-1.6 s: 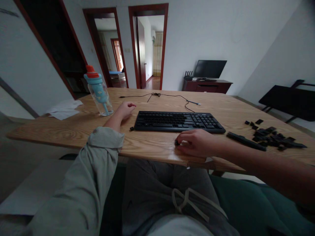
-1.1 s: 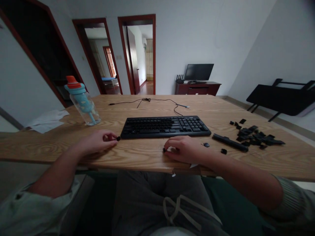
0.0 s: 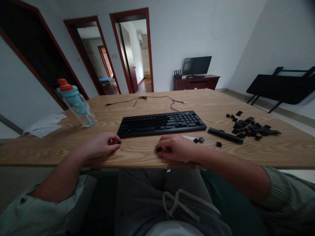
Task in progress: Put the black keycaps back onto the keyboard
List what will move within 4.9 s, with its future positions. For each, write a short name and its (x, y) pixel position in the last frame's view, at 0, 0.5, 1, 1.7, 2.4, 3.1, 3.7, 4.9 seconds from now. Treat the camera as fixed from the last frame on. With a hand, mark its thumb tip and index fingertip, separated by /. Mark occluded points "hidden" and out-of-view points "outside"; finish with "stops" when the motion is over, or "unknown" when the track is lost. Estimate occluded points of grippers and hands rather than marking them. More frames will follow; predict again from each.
black keycap: (158, 149) (169, 141) (195, 112) (194, 113) (194, 113) (194, 114) (198, 105) (193, 113)
black keycap: (116, 141) (151, 143) stops
left hand: (121, 146)/(121, 144) (151, 146)/(151, 145) stops
right hand: (160, 154)/(155, 151) (174, 141)/(168, 140) (196, 113)/(194, 113) (196, 115)/(193, 115) (196, 116)/(192, 115) (196, 115)/(192, 114) (199, 106)/(195, 104) (195, 116)/(193, 114)

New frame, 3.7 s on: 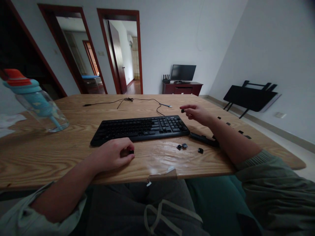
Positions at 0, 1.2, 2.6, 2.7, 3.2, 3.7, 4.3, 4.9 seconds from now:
black keycap: (183, 111) (179, 118) hidden hidden hidden hidden hidden hidden
black keycap: (131, 152) (131, 152) (132, 153) (132, 151) (138, 128) (159, 124) (158, 107) (152, 121)
left hand: (133, 155)/(132, 154) (133, 155)/(132, 154) (133, 155)/(132, 154) (133, 155)/(133, 153) (138, 126)/(140, 126) (159, 124)/(156, 119) (95, 104)/(94, 103) (97, 111)/(96, 111)
right hand: (183, 112)/(180, 110) (180, 121)/(178, 119) (182, 119)/(177, 118) (182, 120)/(177, 119) (176, 116)/(171, 109) (161, 128)/(155, 122) (160, 110)/(159, 108) (153, 122)/(152, 121)

